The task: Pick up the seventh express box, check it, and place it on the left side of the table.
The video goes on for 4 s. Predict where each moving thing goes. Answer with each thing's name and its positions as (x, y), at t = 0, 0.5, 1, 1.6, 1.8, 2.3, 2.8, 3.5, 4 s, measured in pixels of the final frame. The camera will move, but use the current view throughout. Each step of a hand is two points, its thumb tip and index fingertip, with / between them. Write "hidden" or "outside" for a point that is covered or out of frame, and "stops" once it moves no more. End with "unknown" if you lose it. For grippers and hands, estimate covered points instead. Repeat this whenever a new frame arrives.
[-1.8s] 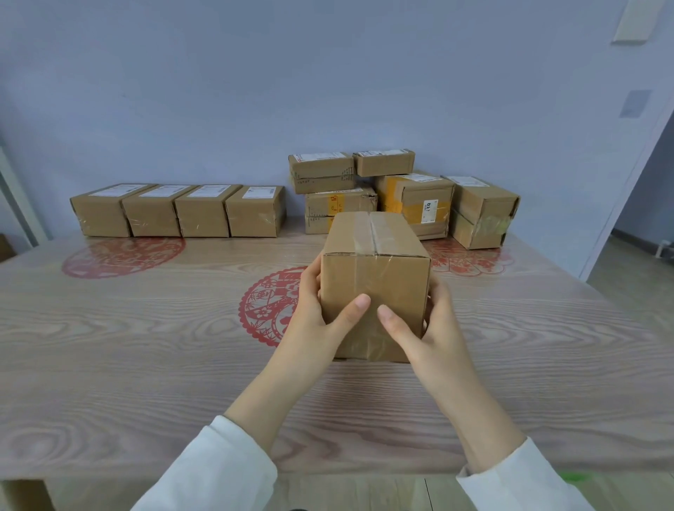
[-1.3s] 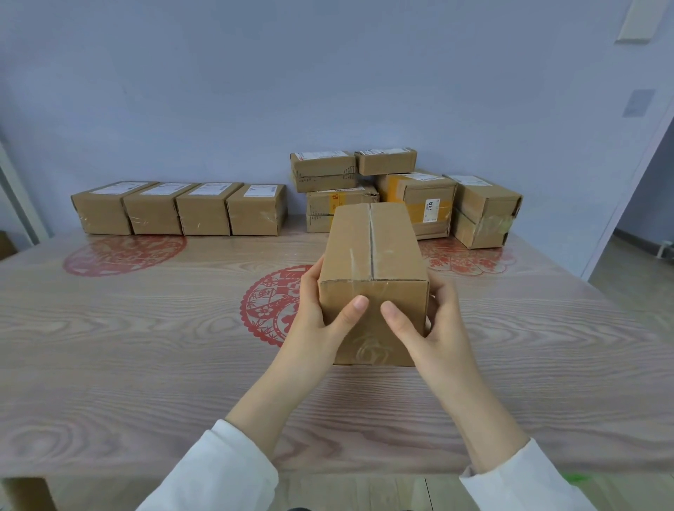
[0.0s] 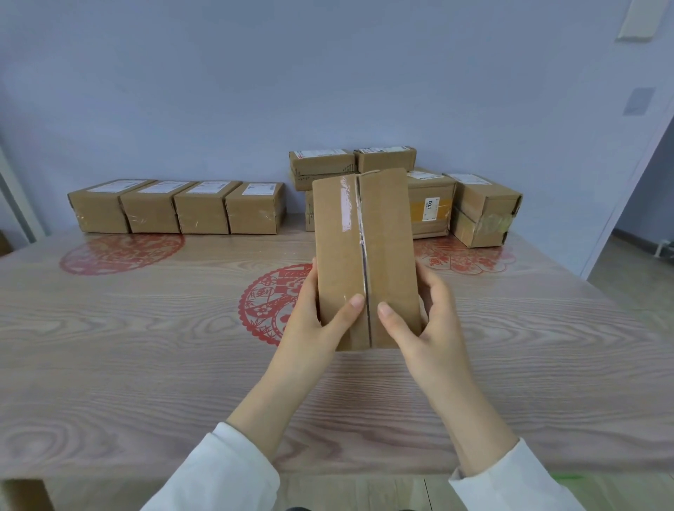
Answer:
brown cardboard box with white shipping label: (368, 260) (373, 276) (380, 284) (376, 284) (377, 287) (376, 285) (379, 291) (381, 263) (356, 261)
left hand: (376, 293)/(334, 256) (366, 301)/(333, 268) (372, 294)/(337, 257) (369, 282)/(327, 229) (371, 290)/(333, 241) (367, 279)/(339, 246) (374, 280)/(342, 236) (325, 270)/(327, 264) (306, 247)/(312, 240)
right hand: (376, 303)/(409, 257) (378, 297)/(413, 260) (385, 287)/(412, 268) (381, 293)/(406, 259) (392, 290)/(407, 269) (393, 287)/(422, 239) (397, 273)/(421, 224) (444, 246)/(447, 264) (402, 235)/(406, 266)

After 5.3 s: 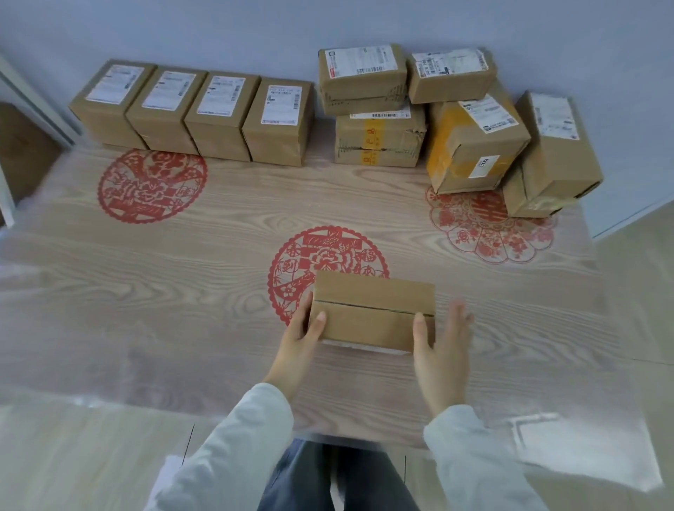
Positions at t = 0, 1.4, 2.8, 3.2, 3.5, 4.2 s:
right hand: (416, 313)/(450, 298) (363, 294)/(376, 268) (413, 304)/(431, 307) (362, 304)/(379, 275) (363, 303)/(380, 277) (359, 302)/(375, 281)

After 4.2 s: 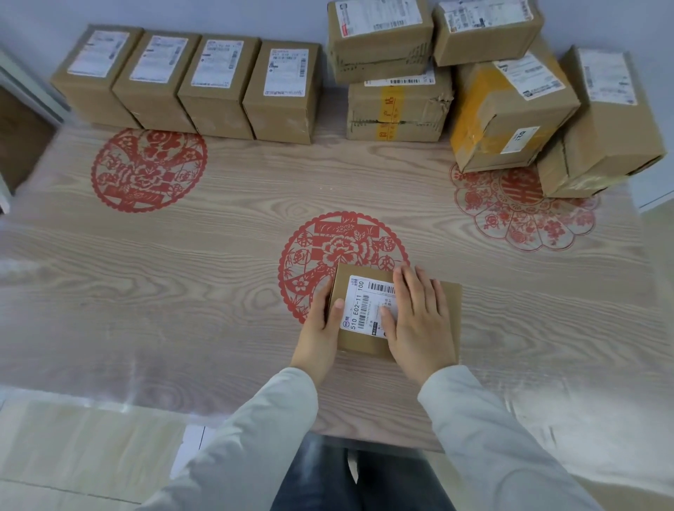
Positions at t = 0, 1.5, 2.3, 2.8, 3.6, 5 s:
brown cardboard box with white shipping label: (394, 313) (358, 291) (232, 239) (182, 196) (105, 159) (99, 146)
left hand: (341, 300)/(337, 278) (407, 349)/(361, 334) (171, 292)/(173, 273) (116, 236)/(118, 220) (13, 166)/(27, 154) outside
right hand: (380, 302)/(397, 276) (431, 287)/(417, 281) (244, 268)/(251, 258) (182, 213)/(189, 207) (70, 174)/(83, 169) (79, 150)/(120, 148)

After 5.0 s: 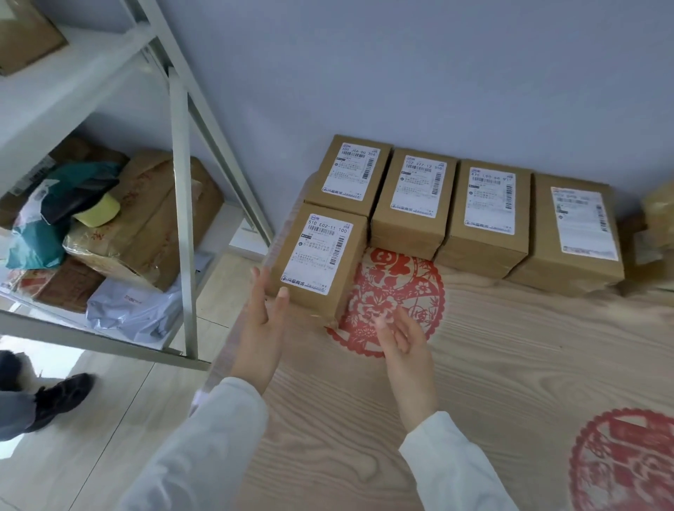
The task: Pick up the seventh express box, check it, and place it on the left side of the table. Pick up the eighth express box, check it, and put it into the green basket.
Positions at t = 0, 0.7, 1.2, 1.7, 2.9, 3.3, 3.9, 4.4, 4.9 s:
left hand: (283, 285)/(266, 261) outside outside outside outside outside outside outside outside
right hand: (376, 316)/(393, 300) outside outside outside outside outside outside outside outside

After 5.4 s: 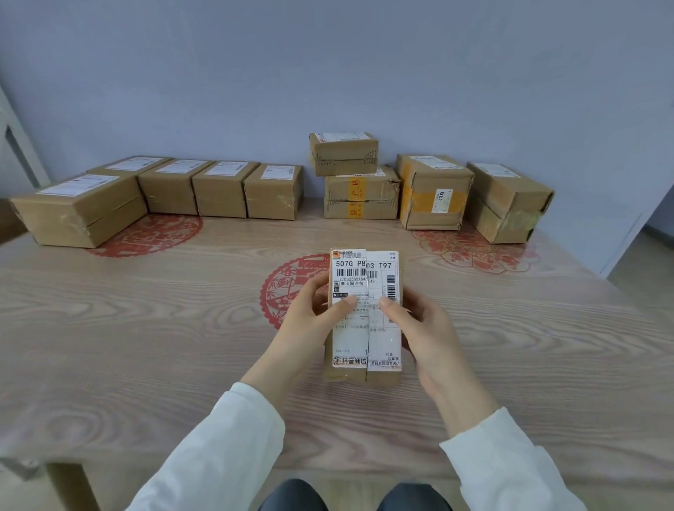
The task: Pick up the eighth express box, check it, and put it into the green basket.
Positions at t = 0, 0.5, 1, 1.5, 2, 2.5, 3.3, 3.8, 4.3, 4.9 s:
small flat cardboard box with 7012 sticker: (364, 315) (372, 332) (374, 326) (381, 294) (390, 281) (389, 281) (378, 275) (385, 283) (383, 298) (383, 325)
left hand: (353, 297)/(344, 274) (360, 297)/(347, 270) (364, 293)/(350, 263) (374, 291)/(355, 242) (388, 306)/(358, 246) (380, 299)/(358, 252) (370, 308)/(341, 252) (368, 304)/(343, 258) (372, 299)/(353, 269) (365, 303)/(355, 271)
right hand: (377, 300)/(379, 280) (385, 296)/(391, 278) (384, 293)/(388, 273) (396, 297)/(410, 253) (399, 296)/(416, 255) (397, 296)/(419, 265) (379, 308)/(388, 277) (388, 308)/(393, 283) (393, 308)/(392, 289) (396, 301)/(397, 282)

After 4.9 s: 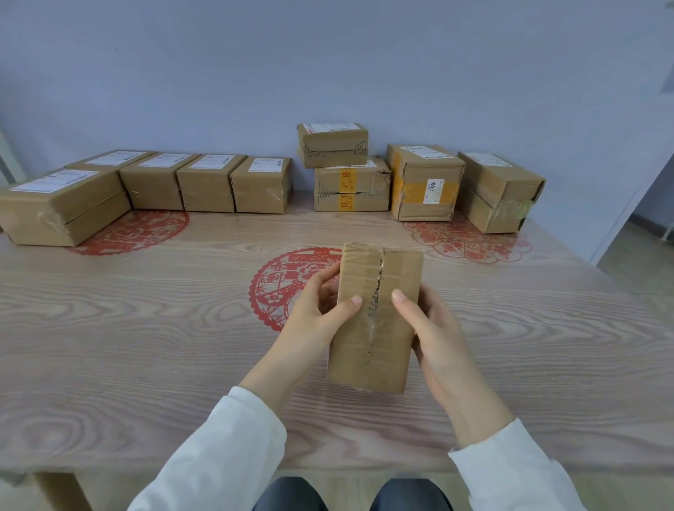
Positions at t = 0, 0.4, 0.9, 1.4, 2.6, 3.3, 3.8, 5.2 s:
small flat cardboard box with 7012 sticker: (375, 318) (374, 329) (375, 330) (381, 300) (377, 278) (370, 276) (371, 277) (384, 276)
left hand: (357, 296)/(345, 264) (360, 290)/(345, 254) (361, 276)/(350, 243) (377, 278)/(363, 235) (373, 280)/(362, 259) (369, 290)/(356, 255) (370, 294)/(352, 247) (372, 298)/(349, 247)
right hand: (389, 293)/(389, 274) (389, 291)/(391, 273) (398, 279)/(396, 258) (402, 274)/(411, 241) (392, 285)/(402, 274) (375, 298)/(381, 265) (379, 298)/(381, 274) (383, 301)/(391, 273)

